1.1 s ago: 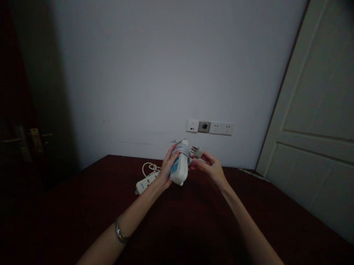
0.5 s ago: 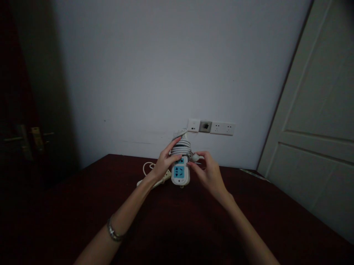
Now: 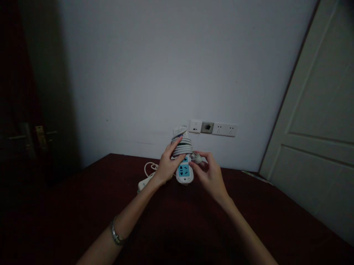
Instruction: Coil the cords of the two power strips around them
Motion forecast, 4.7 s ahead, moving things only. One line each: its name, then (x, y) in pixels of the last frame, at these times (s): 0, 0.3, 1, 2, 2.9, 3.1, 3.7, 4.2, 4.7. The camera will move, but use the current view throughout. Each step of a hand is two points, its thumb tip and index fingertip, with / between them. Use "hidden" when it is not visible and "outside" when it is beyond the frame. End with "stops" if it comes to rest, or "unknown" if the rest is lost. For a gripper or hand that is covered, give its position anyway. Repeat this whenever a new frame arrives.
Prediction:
white power strip with blue sockets and grey cord: (183, 155) (183, 154) (184, 153) (186, 155) (185, 152) (185, 151) (192, 155) (187, 155) (185, 155)
left hand: (185, 155)/(182, 138) (187, 157)/(184, 138) (186, 155)/(182, 138) (187, 155)/(188, 143) (187, 157)/(190, 142) (186, 157)/(189, 143) (197, 162)/(185, 142) (201, 178)/(183, 147) (197, 184)/(180, 150)
right hand: (192, 163)/(195, 155) (192, 162)/(197, 157) (194, 162)/(198, 157) (195, 163)/(200, 161) (197, 165)/(202, 161) (198, 166)/(204, 159) (206, 163)/(205, 149) (207, 169)/(204, 160) (207, 174)/(201, 168)

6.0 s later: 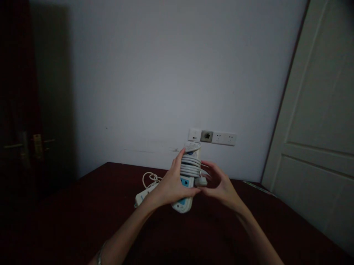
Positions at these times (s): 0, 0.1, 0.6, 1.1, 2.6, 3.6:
white power strip with blue sockets and grey cord: (188, 176) (188, 176) (182, 174) (176, 169) (239, 194) (241, 194)
left hand: (199, 191)/(183, 149) (199, 190)/(182, 149) (192, 177)/(172, 155) (186, 171)/(166, 155) (177, 171)/(176, 168) (177, 173)/(176, 170)
right hand: (198, 188)/(200, 164) (199, 189)/(200, 166) (194, 183)/(193, 168) (180, 186)/(181, 190) (248, 199)/(246, 203) (251, 200)/(254, 205)

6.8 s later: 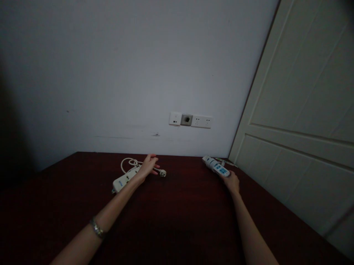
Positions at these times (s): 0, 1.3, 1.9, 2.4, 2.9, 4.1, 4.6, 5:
cream power strip with cream cord: (127, 178) (127, 178) (127, 178) (127, 178) (130, 178) (132, 176) (149, 172) (169, 184)
left hand: (157, 158)/(157, 156) (157, 159)/(157, 157) (157, 159)/(157, 157) (141, 151)/(142, 149) (136, 179)/(134, 174) (134, 184)/(135, 177) (149, 184)/(155, 169) (165, 196)/(174, 177)
right hand: (220, 175)/(227, 171) (221, 173)/(232, 171) (231, 165)/(239, 163) (188, 170)/(187, 167) (180, 176)/(179, 173) (163, 170)/(163, 167) (190, 147)/(193, 149) (220, 142)/(221, 141)

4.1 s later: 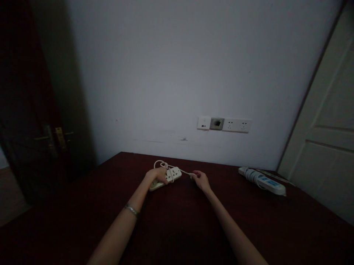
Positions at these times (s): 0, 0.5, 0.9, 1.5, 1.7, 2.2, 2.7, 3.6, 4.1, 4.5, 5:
cream power strip with cream cord: (166, 177) (184, 177) (205, 192) (217, 202) (215, 201) (216, 208) (214, 210) (181, 199) (185, 204) (188, 209) (190, 201)
left hand: (166, 185)/(166, 178) (181, 187)/(186, 174) (198, 204)/(206, 184) (208, 210)/(213, 193) (208, 206)/(213, 193) (199, 200)/(195, 197) (204, 187)/(207, 187) (185, 164)/(187, 166) (189, 168)/(189, 170) (194, 172)/(198, 174) (193, 165)/(197, 166)
right hand: (192, 175)/(192, 172) (224, 154)/(228, 156) (266, 149)/(269, 148) (269, 140)/(272, 137) (266, 139)/(268, 138) (258, 137)/(258, 135) (255, 138)/(256, 136) (235, 172)/(234, 170) (223, 159)/(220, 160) (226, 158)/(224, 161) (231, 156)/(233, 161)

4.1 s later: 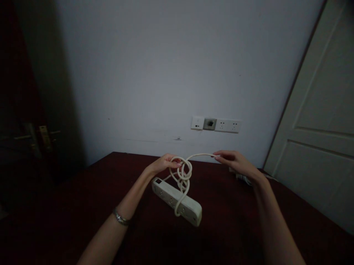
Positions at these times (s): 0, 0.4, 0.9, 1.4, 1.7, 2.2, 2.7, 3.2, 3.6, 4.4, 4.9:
cream power strip with cream cord: (176, 201) (180, 206) (183, 198) (179, 202) (187, 207) (195, 207) (197, 204) (181, 205) (171, 209) (164, 205) (162, 204)
left hand: (181, 167)/(182, 169) (187, 170)/(190, 173) (186, 164)/(189, 165) (188, 158)/(192, 159) (196, 162)/(198, 164) (196, 160)/(198, 165) (193, 155)/(195, 158) (183, 147)/(183, 147) (182, 153)/(178, 145) (185, 146)/(186, 146) (178, 157)/(182, 147)
right hand: (214, 157)/(212, 159) (217, 157)/(215, 159) (222, 155)/(223, 160) (210, 158)/(210, 163) (208, 162)/(208, 166) (203, 160)/(199, 158) (206, 159)/(203, 159) (196, 158)/(196, 157) (189, 159)/(188, 157) (181, 159)/(181, 155) (177, 163)/(175, 159)

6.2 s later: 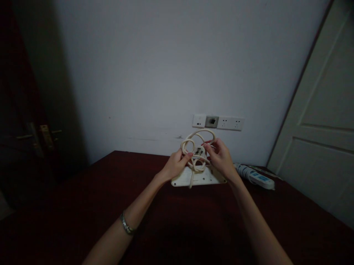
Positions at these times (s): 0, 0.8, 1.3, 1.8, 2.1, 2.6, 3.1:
cream power strip with cream cord: (199, 176) (199, 179) (200, 182) (205, 195) (202, 199) (196, 195) (204, 216)
left hand: (193, 154)/(191, 158) (194, 158)/(194, 158) (195, 158)/(193, 161) (192, 156)/(193, 160) (185, 153)/(189, 157) (183, 151)/(184, 157) (200, 169)/(197, 175)
right hand: (204, 145)/(206, 145) (205, 147)/(205, 146) (203, 149)/(203, 141) (209, 155)/(205, 142) (214, 158)/(205, 143) (203, 154)/(198, 149) (211, 158)/(206, 152)

